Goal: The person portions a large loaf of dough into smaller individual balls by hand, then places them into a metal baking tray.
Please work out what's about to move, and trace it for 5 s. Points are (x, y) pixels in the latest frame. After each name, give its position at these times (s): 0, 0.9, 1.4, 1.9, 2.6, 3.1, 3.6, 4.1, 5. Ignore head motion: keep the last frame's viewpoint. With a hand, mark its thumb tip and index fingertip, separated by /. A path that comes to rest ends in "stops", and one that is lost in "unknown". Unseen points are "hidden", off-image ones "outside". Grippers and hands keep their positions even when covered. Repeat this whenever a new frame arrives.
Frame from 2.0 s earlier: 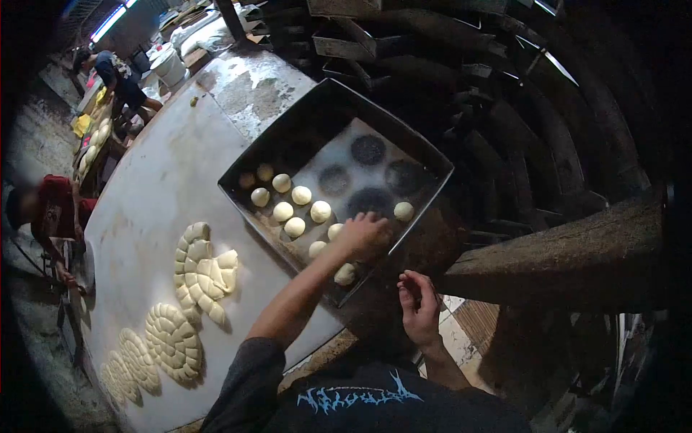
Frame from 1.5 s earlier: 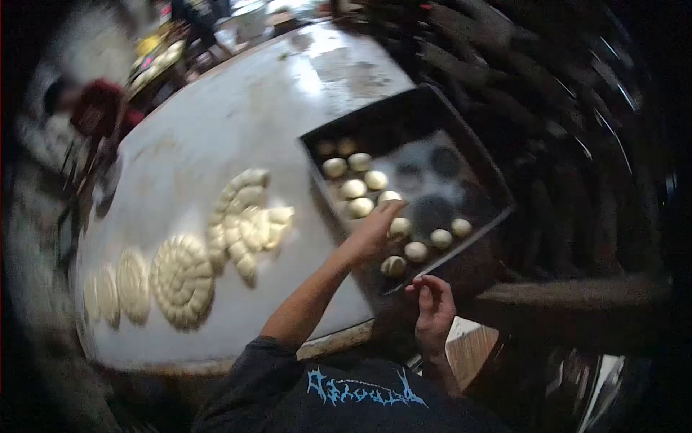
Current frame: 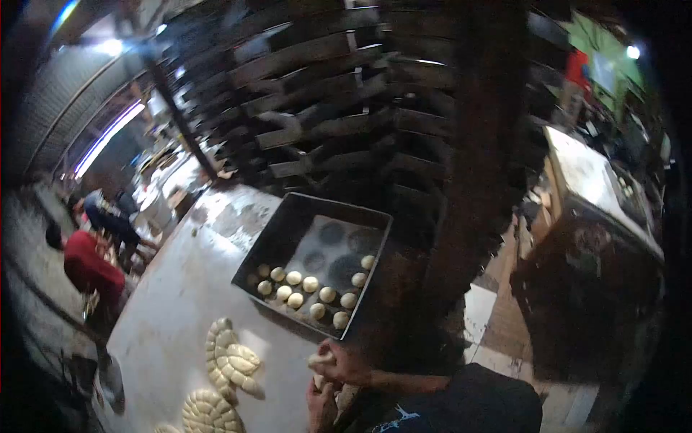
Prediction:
small dough ball: (323, 358) hidden hidden hidden hidden hidden (350, 254) stops
small dough ball: (319, 381) hidden hidden hidden hidden hidden (311, 314) (344, 272) (344, 272)
left hand: (329, 382)/(327, 373) outside (295, 404)/(292, 405) (293, 423)/(290, 422) (276, 419)/(274, 419) (286, 416)/(280, 415) (319, 314)/(305, 303) (297, 355)/(292, 355) (250, 374)/(248, 370)
right hand: (315, 360)/(322, 346) (315, 383)/(317, 377) (309, 379)/(306, 375) (319, 368)/(319, 366) (306, 370)/(305, 367) (324, 383)/(317, 373) (349, 245)/(357, 238) (317, 352)/(314, 346) (326, 382)/(329, 378)

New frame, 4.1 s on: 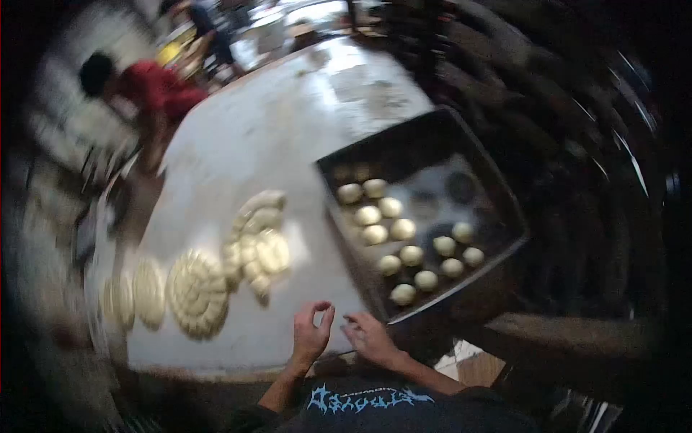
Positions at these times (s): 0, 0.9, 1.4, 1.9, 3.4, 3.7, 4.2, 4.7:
small dough ball: hidden (350, 352) hidden hidden hidden hidden (451, 198) (437, 214)
small dough ball: hidden hidden (279, 382) (273, 354) hidden hidden (300, 358) (422, 229)
left hand: (333, 312)/(328, 307) (266, 287)/(267, 278) (269, 388)/(265, 384) (265, 350)/(261, 350) (263, 332)/(260, 327) (258, 332)/(252, 330) (301, 351)/(302, 349) (400, 224)/(388, 204)
right hand: (356, 322)/(357, 312) (336, 340)/(341, 335) (324, 297)/(326, 293) (325, 331)/(324, 324) (306, 313)/(308, 312) (327, 341)/(326, 335) (442, 209)/(453, 202) (453, 310)/(462, 298)

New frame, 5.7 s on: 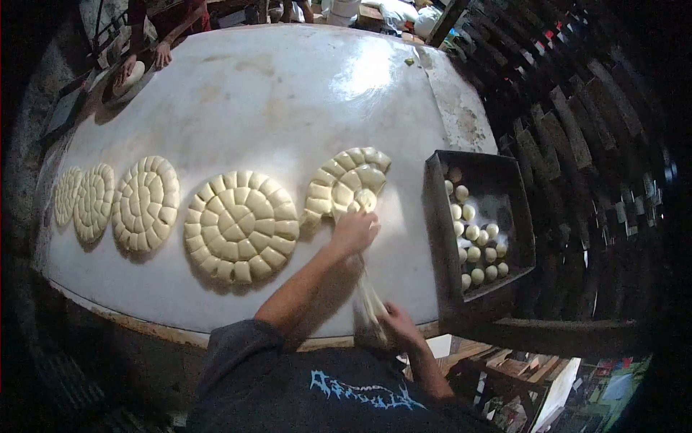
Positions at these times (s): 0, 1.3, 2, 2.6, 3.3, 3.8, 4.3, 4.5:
small dough ball: (374, 314) hidden hidden hidden (545, 205) (491, 212) stops
small dough ball: hidden (305, 299) (326, 296) (354, 300) (391, 305) (488, 212) stops
left hand: (377, 233)/(375, 226) (329, 301)/(330, 294) (337, 310)/(339, 300) (367, 295)/(364, 286) (413, 298)/(402, 294) (495, 216)/(492, 200) (463, 259)/(456, 247) (430, 285)/(421, 274)
right hand: (377, 311)/(374, 308) (400, 302)/(405, 299) (394, 304)/(396, 301) (401, 295)/(403, 289) (546, 206)/(548, 206) (505, 225)/(506, 223) (502, 224)/(506, 211) (482, 214)/(482, 207)

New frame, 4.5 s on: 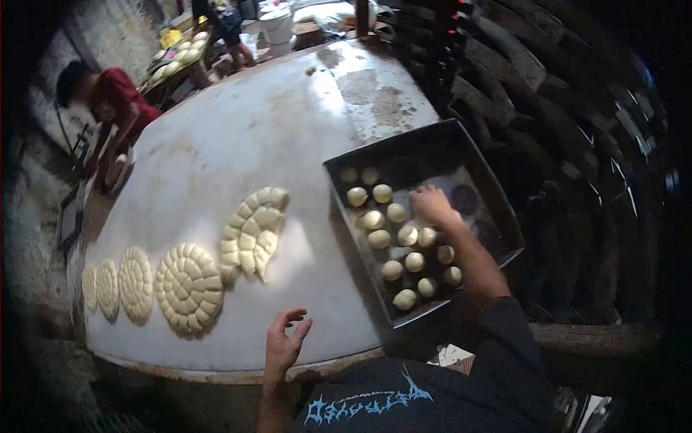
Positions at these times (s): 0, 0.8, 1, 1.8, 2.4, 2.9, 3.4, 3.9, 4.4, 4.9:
small dough ball: hidden (209, 281) (214, 267) (272, 332) (301, 316) hidden hidden hidden hidden hidden
small dough ball: hidden hidden hidden hidden hidden (289, 234) (338, 344) hidden hidden hidden
left hand: (309, 322)/(302, 311) (214, 298)/(210, 290) (223, 277)/(222, 269) (264, 339)/(268, 319) (303, 320)/(297, 311) (304, 335)/(300, 321) (283, 332)/(291, 337) (259, 328)/(254, 325) (274, 352)/(272, 349) (273, 327)/(269, 323)
right hand: (418, 208)/(416, 200) (325, 344)/(327, 342) (299, 322)/(300, 317) (369, 294)/(374, 279) (320, 276)/(323, 271) (261, 239)/(267, 235) (315, 356)/(327, 349) (318, 328)/(321, 323) (328, 350)/(326, 343) (319, 321)/(322, 320)

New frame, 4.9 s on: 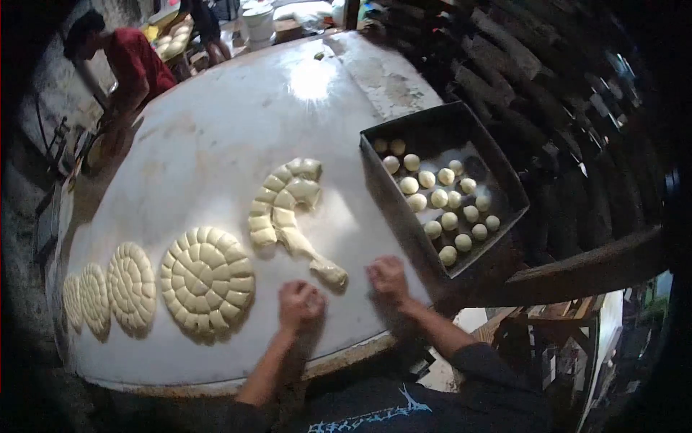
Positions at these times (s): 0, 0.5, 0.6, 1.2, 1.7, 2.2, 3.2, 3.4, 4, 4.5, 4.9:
small dough ball: hidden hidden hidden hidden (436, 153) (411, 162) stops
small dough ball: hidden hidden hidden (466, 160) (429, 158) stops
small dough ball: hidden hidden hidden hidden hidden (333, 271) (420, 286) hidden hidden hidden hidden
left hand: (319, 307)/(314, 303) (310, 325)/(306, 320) (300, 303)/(294, 300) (306, 314)/(300, 313) (448, 161)/(442, 137) (276, 271)/(271, 269) (326, 339)/(321, 331) (311, 292)/(306, 288) (333, 320)/(330, 315) (293, 288)/(290, 282) (309, 280)/(307, 273)
right hand: (372, 289)/(375, 288) (381, 310)/(383, 306) (387, 287)/(390, 283) (472, 160)/(472, 150) (506, 150)/(504, 144) (366, 263)/(371, 250) (425, 284)/(419, 277) (365, 259)/(366, 254) (361, 312)/(359, 307) (372, 296)/(375, 290) (369, 284)/(373, 281)

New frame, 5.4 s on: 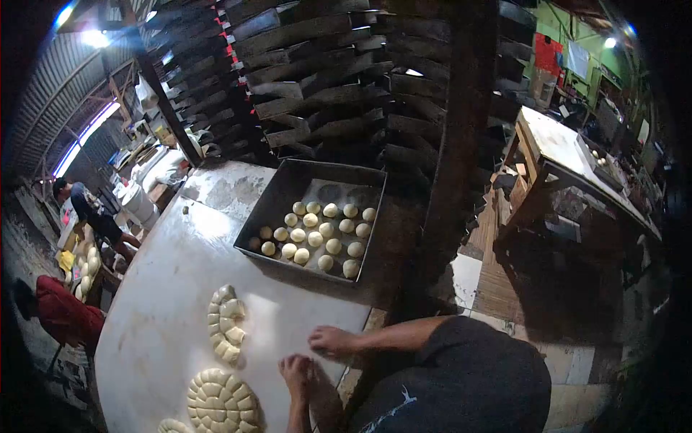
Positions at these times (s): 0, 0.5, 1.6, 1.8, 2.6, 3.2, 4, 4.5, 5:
small dough piece: hidden hidden hidden hidden (316, 339) (298, 334) hidden hidden (263, 172)
small dough piece: hidden hidden hidden hidden (304, 399) (278, 392) hidden hidden hidden
left hand: (301, 361)/(296, 359) (284, 366)/(276, 364) (238, 237)/(228, 239) (272, 349)/(264, 352) (305, 394)/(303, 389) (278, 382)/(273, 387) (296, 368)/(294, 362) (297, 371)/(293, 370) (303, 380)/(297, 381)
right hand: (318, 344)/(315, 340) (329, 317)/(326, 314) (300, 153)/(295, 157) (273, 297)/(274, 292) (304, 321)/(308, 327) (288, 319)/(290, 315) (297, 331)/(293, 326) (326, 338)/(318, 334) (271, 179)/(260, 169)

